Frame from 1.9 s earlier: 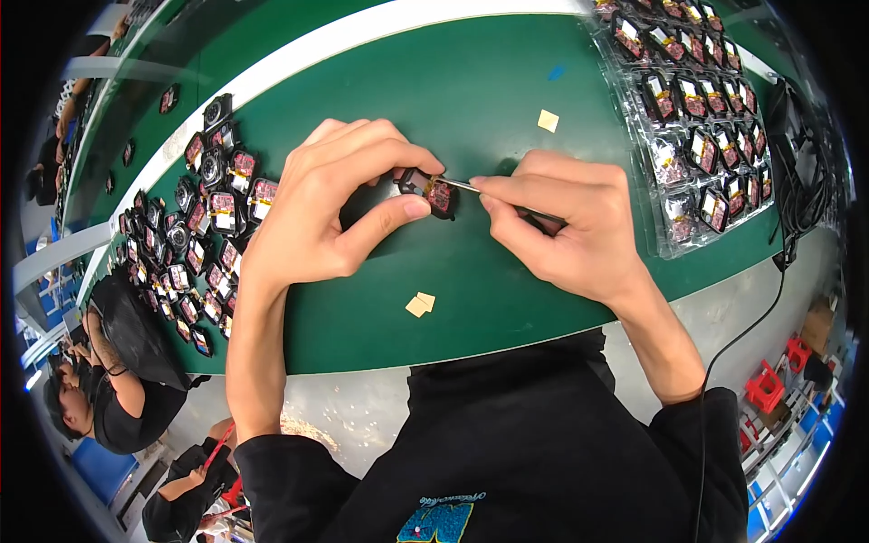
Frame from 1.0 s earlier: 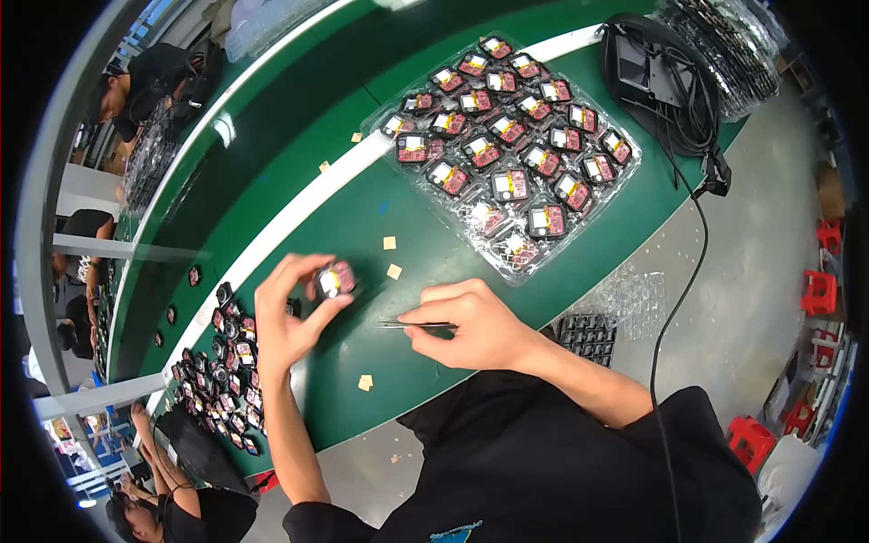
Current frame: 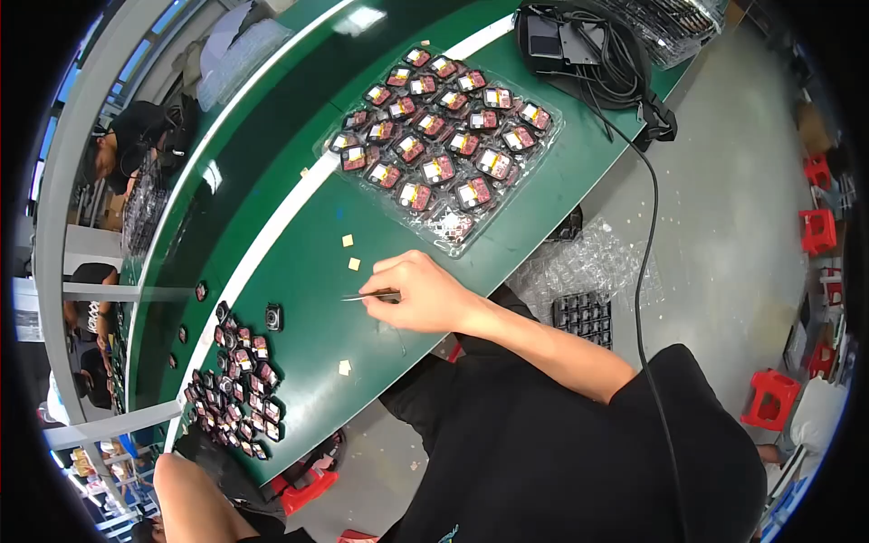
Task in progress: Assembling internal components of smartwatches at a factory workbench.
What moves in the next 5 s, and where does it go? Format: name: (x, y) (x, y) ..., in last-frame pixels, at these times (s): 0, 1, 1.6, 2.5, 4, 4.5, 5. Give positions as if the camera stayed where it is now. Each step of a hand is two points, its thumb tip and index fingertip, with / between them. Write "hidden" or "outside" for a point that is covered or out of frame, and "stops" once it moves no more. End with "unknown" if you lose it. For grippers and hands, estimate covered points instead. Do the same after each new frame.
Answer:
metal tweezers: (372, 296) (373, 284) (368, 286) (376, 280) (381, 279) stops
left hand: (211, 444)/(184, 417) outside outside/(275, 540) (280, 318)/(261, 307) (326, 368)/(309, 374) (362, 390)/(345, 402) (260, 305)/(244, 305)
right hand: (374, 304)/(366, 296) (370, 288)/(367, 279) (367, 290)/(363, 282) (374, 287)/(367, 279) (375, 286)/(368, 275) (374, 288)/(367, 278) (385, 282)/(379, 273)

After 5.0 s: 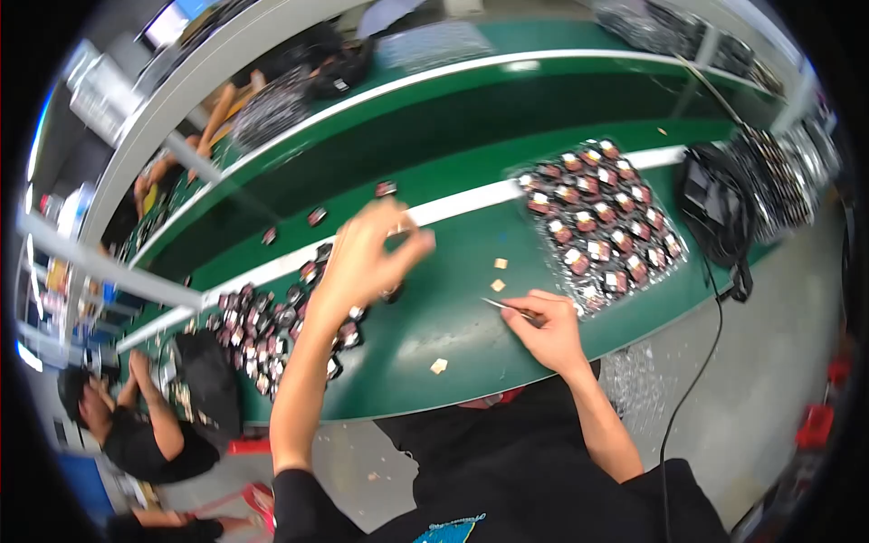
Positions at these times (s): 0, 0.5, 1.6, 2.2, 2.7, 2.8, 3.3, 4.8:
metal tweezers: (513, 310) (520, 302) (520, 298) (514, 304) (520, 308) (517, 309) (515, 316) (500, 322)
open smartwatch case with red circuit board: hidden hidden hidden (267, 287) (462, 315) (458, 316) (458, 305) (462, 325)
black smartwatch case: (386, 189) (381, 190) (329, 247) stops
open smartwatch case with red circuit board: (269, 236) (269, 236) (299, 227) (289, 279) (289, 279) (289, 279) hidden hidden
left hand: (401, 267)/(385, 258) (387, 193)/(372, 188) (315, 222)/(302, 214) (277, 278)/(265, 273) (472, 333)/(465, 301) (472, 343)/(461, 296) (450, 320)/(455, 293) (457, 352)/(459, 309)
right hand: (512, 311)/(510, 301) (517, 306)/(514, 297) (518, 301)/(516, 293) (514, 309)/(513, 298) (515, 311)/(513, 300) (513, 312)/(511, 301) (511, 317)/(508, 304) (500, 325)/(491, 318)

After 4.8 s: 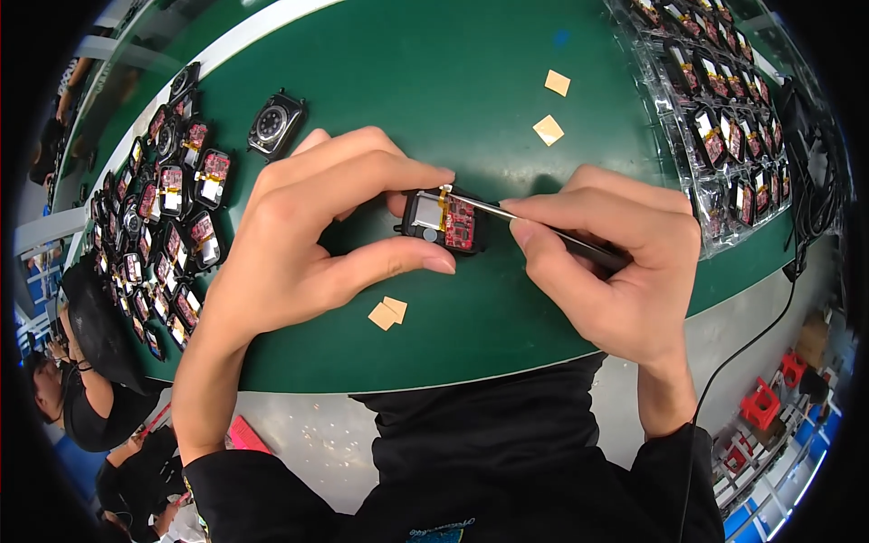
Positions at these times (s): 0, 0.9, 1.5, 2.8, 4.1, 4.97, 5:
metal tweezers: (536, 225) (512, 215) (536, 234) (530, 239) (543, 220) hidden hidden
open smartwatch case with red circuit board: (441, 220) (439, 218) (431, 232) (432, 237) (425, 232) (717, 211) (717, 211)
left hand: (428, 278)/(439, 180) (425, 282)/(425, 177) (420, 298)/(430, 189) (428, 294)/(430, 199) (407, 271)/(417, 194) (654, 209)/(704, 183) (639, 201)/(696, 174)
right hand: (533, 231)/(517, 214) (533, 229)/(510, 196) (540, 241)/(517, 219) (532, 242)/(508, 226) (532, 216)/(532, 187) (514, 275)/(507, 238) (510, 312)/(504, 271)

